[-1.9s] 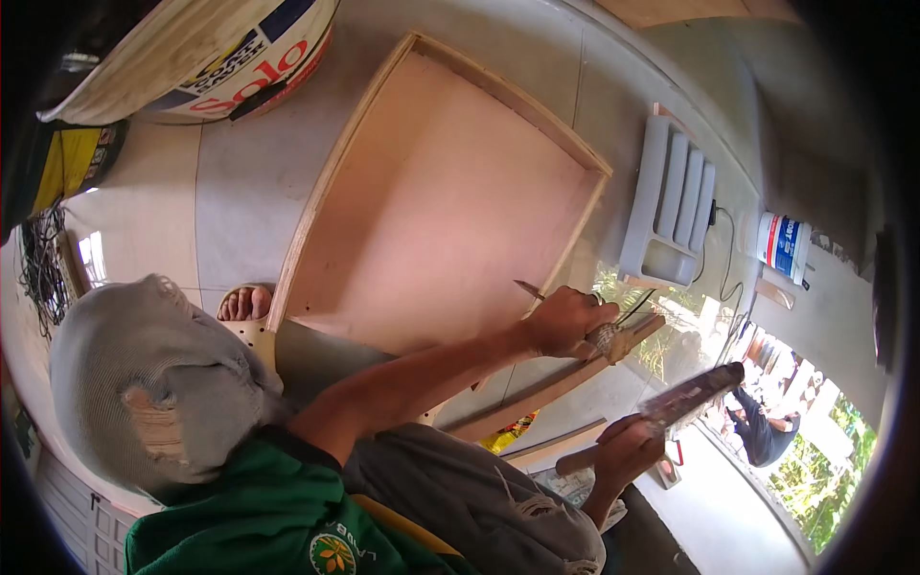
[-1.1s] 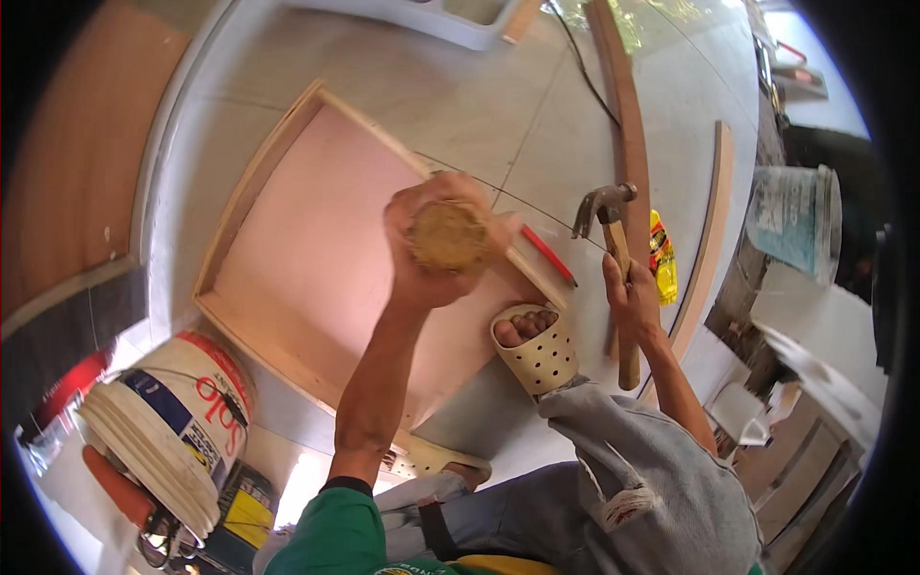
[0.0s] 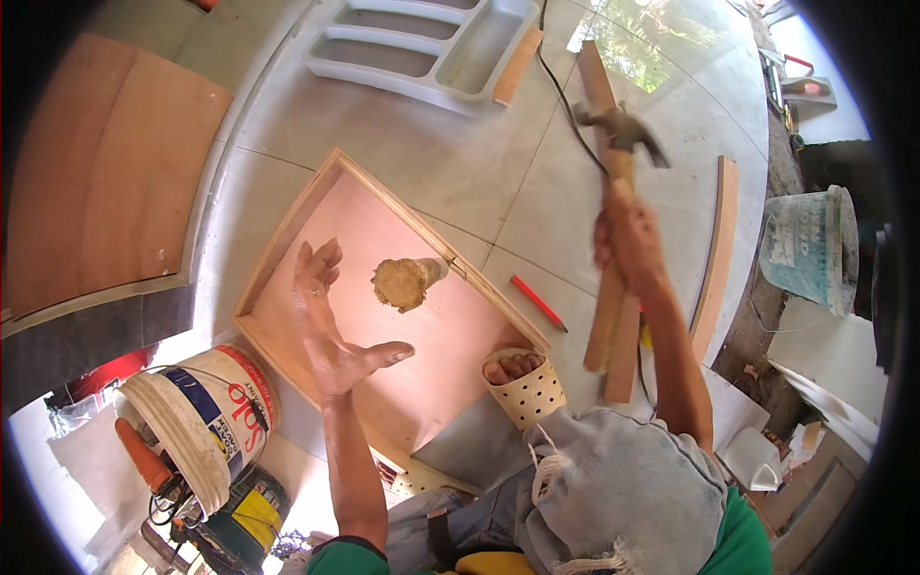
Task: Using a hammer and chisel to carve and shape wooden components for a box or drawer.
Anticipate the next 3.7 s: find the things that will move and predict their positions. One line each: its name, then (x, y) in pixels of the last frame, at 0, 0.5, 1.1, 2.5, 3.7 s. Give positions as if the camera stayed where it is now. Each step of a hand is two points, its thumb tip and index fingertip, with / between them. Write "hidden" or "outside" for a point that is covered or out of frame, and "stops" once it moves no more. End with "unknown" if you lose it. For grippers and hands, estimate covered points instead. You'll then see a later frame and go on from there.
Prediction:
chisel with worn wooden handle: (413, 279) (413, 279) (413, 279) (416, 269) (407, 332)
claw hammer with wooden handle: (618, 230) (617, 232) (576, 270) (563, 266) (563, 266)
left hand: (419, 355)/(305, 245) (456, 344)/(355, 250) (338, 324)/(322, 250) (411, 256)/(429, 228) (393, 208)/(409, 185)
right hand: (613, 190)/(602, 210) (615, 182)/(607, 213) (557, 242)/(564, 258) (554, 240)/(574, 238) (361, 427)/(340, 388)

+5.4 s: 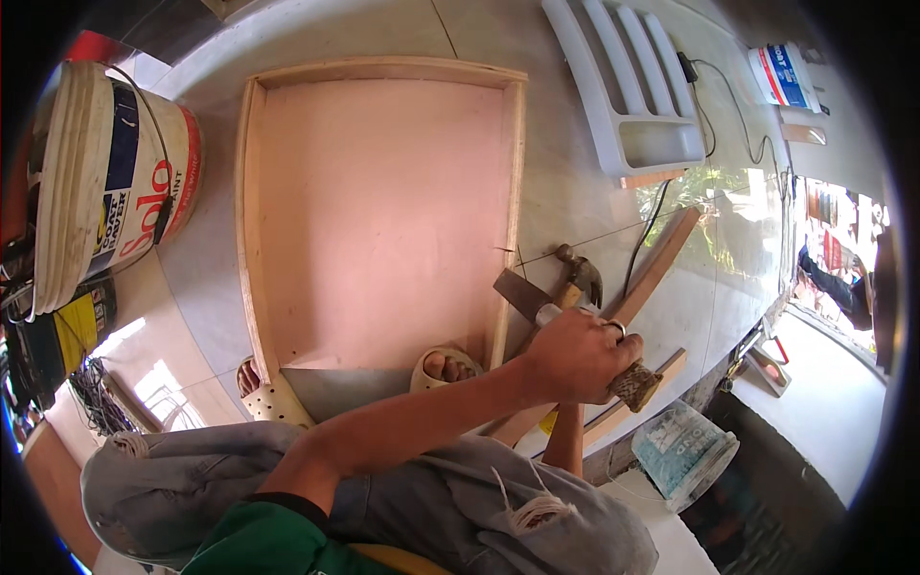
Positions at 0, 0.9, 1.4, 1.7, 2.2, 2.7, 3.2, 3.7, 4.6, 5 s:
chisel with worn wooden handle: (568, 331) (575, 318) (574, 310) (606, 339) (587, 362) (419, 211) (408, 190) (422, 189) (426, 199) (428, 195)
claw hammer with wooden handle: (563, 302) (560, 304) (554, 302) (558, 305) (556, 318) (560, 316) (551, 319) (550, 318) (628, 271) (358, 26)
left hand: (604, 386)/(625, 350) (627, 358)/(636, 332) (618, 358)/(634, 318) (611, 367)/(625, 337) (606, 351)/(585, 345) (424, 173)/(401, 174) (392, 116)/(391, 144) (414, 118)/(409, 145) (416, 149)/(423, 163) (424, 150)/(429, 159)
right hand: (558, 314)/(577, 316) (561, 312)/(580, 313) (558, 308)/(576, 309) (558, 307)/(576, 308) (546, 296)/(562, 297) (563, 285)/(576, 293) (558, 288)/(578, 297) (557, 288)/(580, 293) (626, 240)/(641, 209) (384, 40)/(350, 13)

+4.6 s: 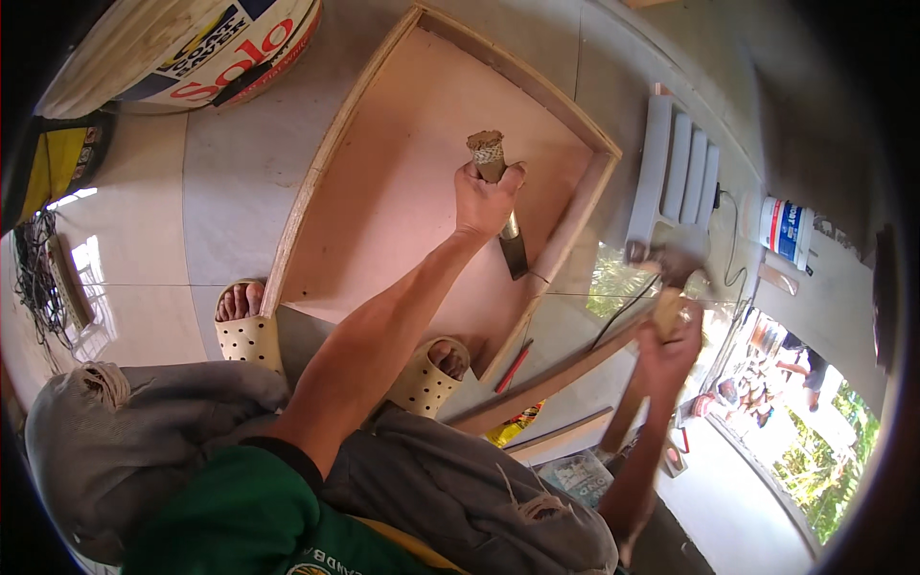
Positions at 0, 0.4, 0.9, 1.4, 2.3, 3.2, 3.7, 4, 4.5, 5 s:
chisel with worn wooden handle: (502, 208) (506, 206) (506, 214) (531, 211) (535, 206) (535, 211) (543, 212) (548, 216) stops
claw hammer with wooden handle: (657, 338) (613, 82) (568, 105) (615, 141) (691, 65) (680, 69) (714, 103) (665, 149) (684, 150) (685, 145)
left hand: (519, 164)/(515, 178) (525, 169)/(521, 178) (525, 175)/(518, 181) (544, 197)/(525, 194) (549, 198)/(528, 188) (553, 202)/(525, 181) (564, 205)/(535, 176) (570, 211)/(543, 183) stops
right hand: (644, 314)/(663, 297) (591, 87)/(573, 40) (537, 100)/(497, 57) (579, 116)/(547, 74) (648, 57)/(643, 29) (643, 60)/(635, 19) (669, 89)/(677, 63) (640, 133)/(638, 97) stops

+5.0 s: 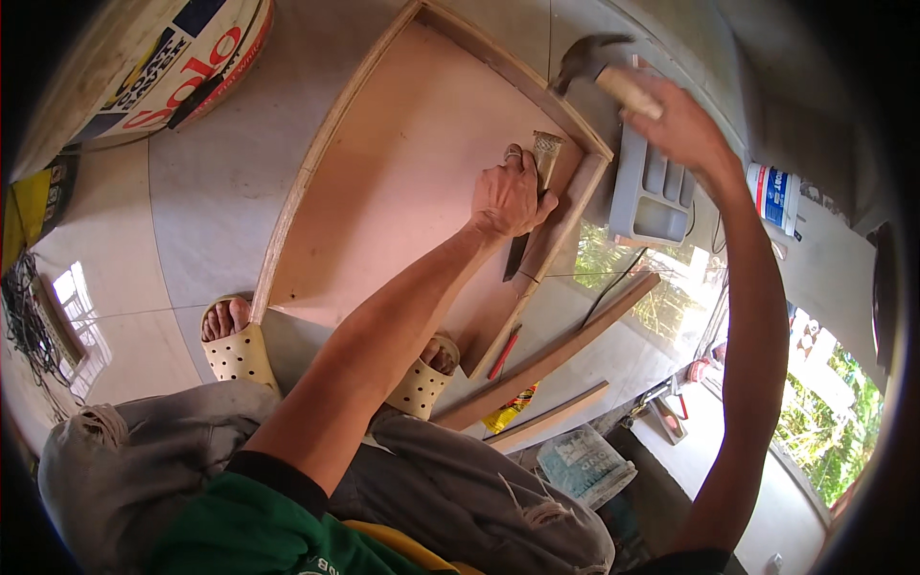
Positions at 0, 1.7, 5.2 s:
chisel with worn wooden handle: (532, 206) (557, 392) (568, 347)
left hand: (548, 192)/(518, 166) (571, 430)/(618, 420) (593, 378)/(600, 372)

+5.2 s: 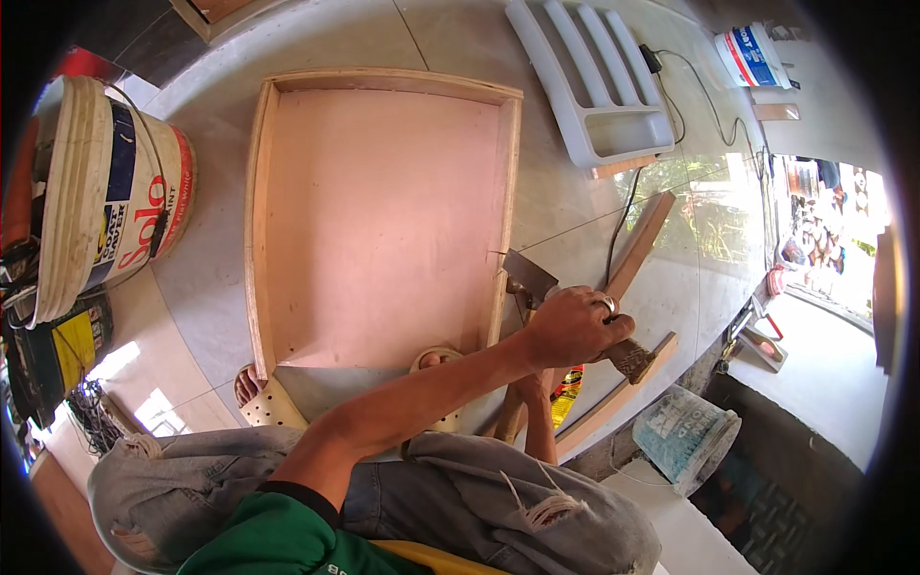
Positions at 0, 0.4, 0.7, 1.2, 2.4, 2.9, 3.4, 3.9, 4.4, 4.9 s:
chisel with worn wooden handle: (569, 310) (572, 313) (570, 303) (569, 301) (571, 297) (534, 282) (422, 282) (461, 243) (366, 204) (339, 244)
claw hammer with wooden handle: hidden (563, 379) (688, 441) (655, 431) (670, 440) (624, 400) (567, 330) (538, 292) stops
small wood chip: hidden hidden hidden hidden hidden (478, 258) (478, 258) (478, 258) (452, 245) (413, 225)
left hand: (611, 335)/(618, 325) (610, 338)/(614, 325) (611, 325)/(614, 310) (614, 323)/(609, 315) (598, 327)/(597, 322) (565, 293)/(561, 285) (468, 272)/(447, 251) (478, 258)/(455, 248) (392, 217)/(369, 225) (383, 228)/(377, 232)

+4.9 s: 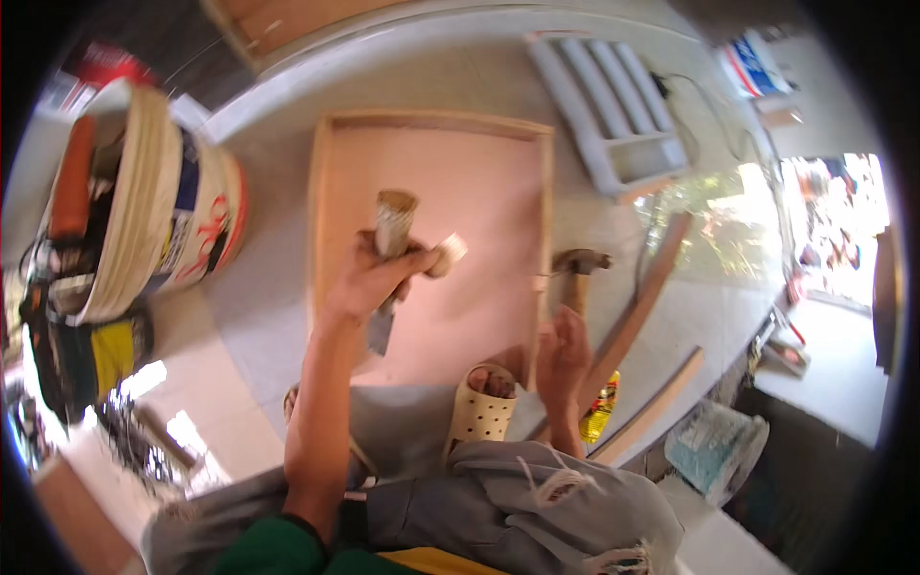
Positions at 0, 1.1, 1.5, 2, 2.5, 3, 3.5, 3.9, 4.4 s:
chisel with worn wooden handle: (388, 270) (402, 274) (417, 284) (524, 386) (562, 383) (588, 356) (586, 327) (589, 321) (591, 317)
left hand: (427, 255)/(421, 259) (451, 268)/(427, 271) (466, 277)/(439, 280) (563, 397)/(573, 367) (591, 417)/(601, 406) (631, 386)/(627, 370) (637, 341)/(629, 318) (633, 346)/(629, 307) (637, 341)/(632, 301)
right hand: (535, 328)/(553, 306) (537, 386)/(530, 381) (746, 374)/(736, 366) (564, 343)/(582, 331) (554, 314)/(570, 303) (556, 308)/(575, 297) (558, 310)/(577, 299) stops

